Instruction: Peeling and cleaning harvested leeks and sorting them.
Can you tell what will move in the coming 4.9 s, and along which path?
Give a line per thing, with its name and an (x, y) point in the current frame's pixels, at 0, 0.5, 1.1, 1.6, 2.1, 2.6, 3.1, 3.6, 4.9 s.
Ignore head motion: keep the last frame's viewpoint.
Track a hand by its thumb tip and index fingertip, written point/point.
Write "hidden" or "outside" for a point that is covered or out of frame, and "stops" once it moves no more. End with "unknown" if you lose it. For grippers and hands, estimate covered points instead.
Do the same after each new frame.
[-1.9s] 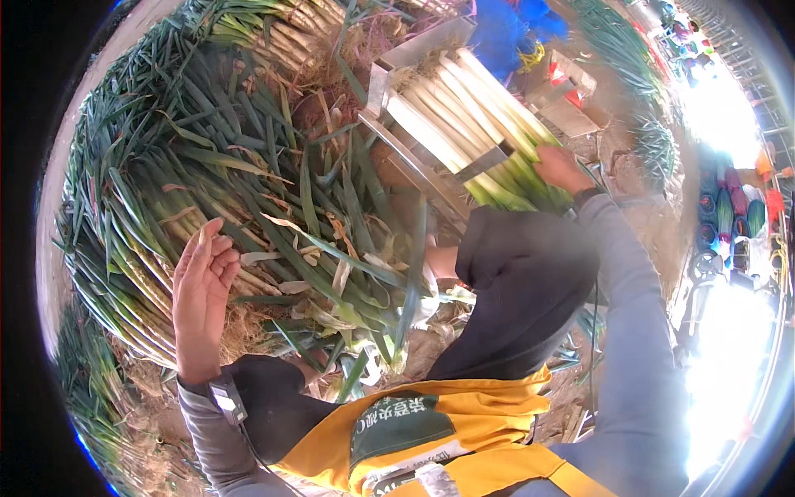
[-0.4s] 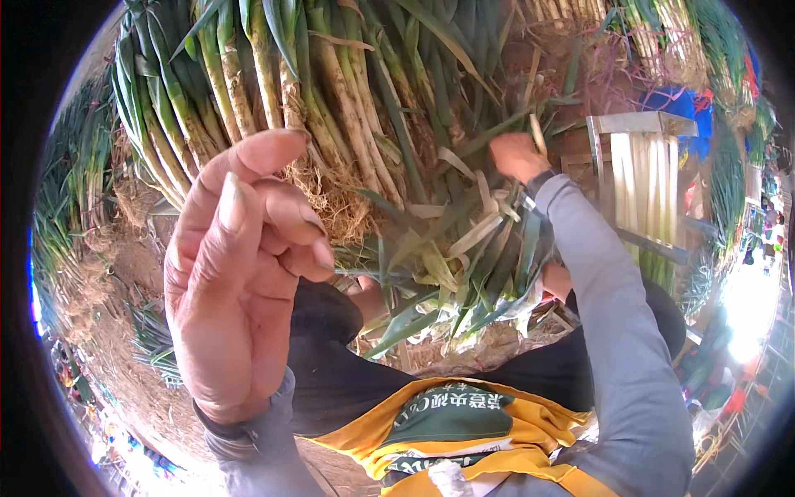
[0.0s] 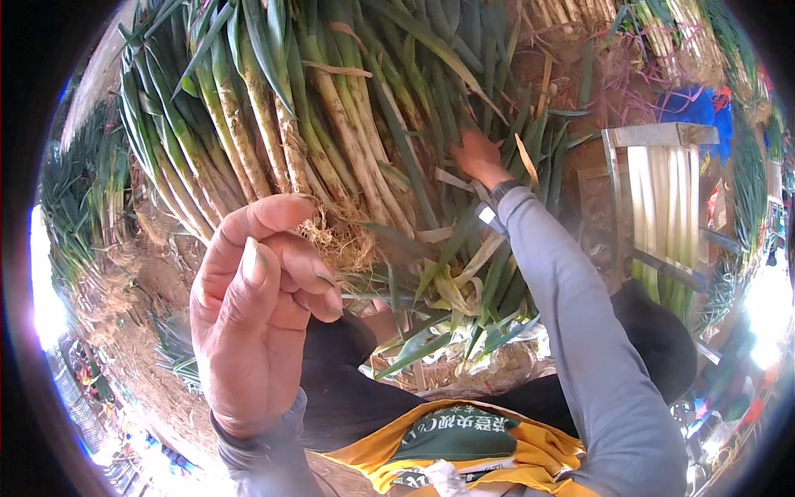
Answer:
long leek with white stalk and green leaves: (450, 124) (465, 137) (624, 225) (687, 348) (484, 251) (438, 285) (341, 200) (373, 152) (335, 176)
left hand: (240, 240)/(293, 195) (241, 237)/(298, 183) (342, 100)/(372, 95) (502, 35)/(550, 38) (384, 6)/outside (315, 17)/outside (174, 78)/(185, 42) (288, 52)/(305, 31) (235, 72)/(225, 18)
right hand: (453, 142)/(466, 141) (482, 219)/(490, 222) (717, 323)/(670, 267) outside/(645, 459) (495, 251)/(498, 127) (366, 258)/(401, 165) (501, 301)/(509, 282) (393, 192)/(400, 151) (448, 226)/(439, 187)

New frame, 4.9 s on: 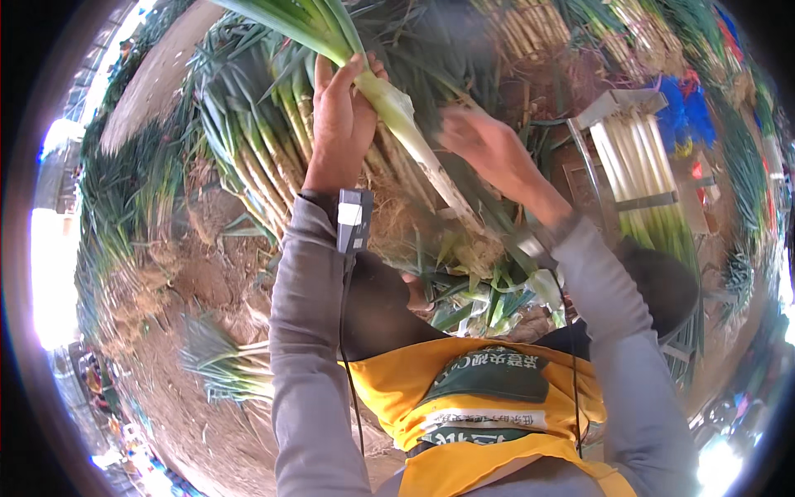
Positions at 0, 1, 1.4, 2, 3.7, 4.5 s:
long leek with white stalk and green leaves: (393, 109) (331, 96) (342, 96) (340, 117) (332, 92) (718, 103)
left hand: (361, 55)/(349, 37) (282, 52)/(267, 42) (272, 50)/(278, 42) (240, 68)/(271, 58) (238, 108)/(252, 98) (474, 99)/(481, 103)
right hand: (450, 141)/(444, 128) (519, 270)/(520, 264) (417, 152)/(416, 147) (457, 149)/(454, 148) (500, 212)/(500, 195) (696, 68)/(679, 72)

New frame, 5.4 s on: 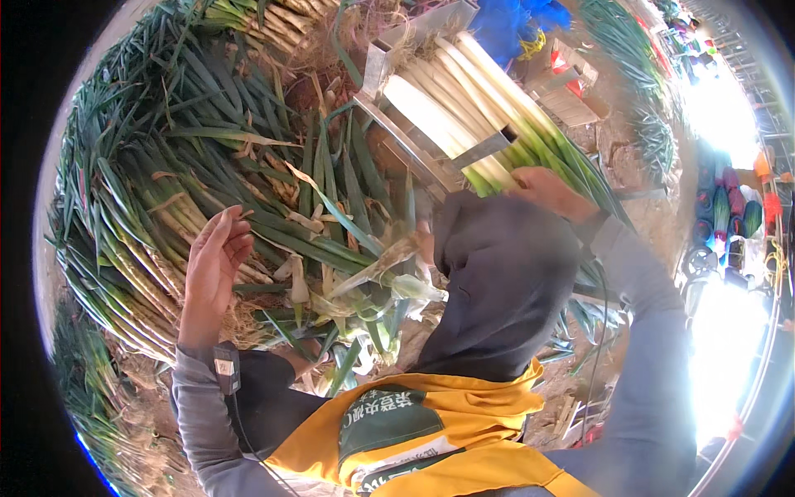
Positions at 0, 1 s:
long leek with white stalk and green leaves: (462, 149) (428, 155)
left hand: (221, 216)/(237, 209) (136, 263)/(154, 239)
right hand: (508, 197)/(522, 193) (378, 66)/(379, 65)

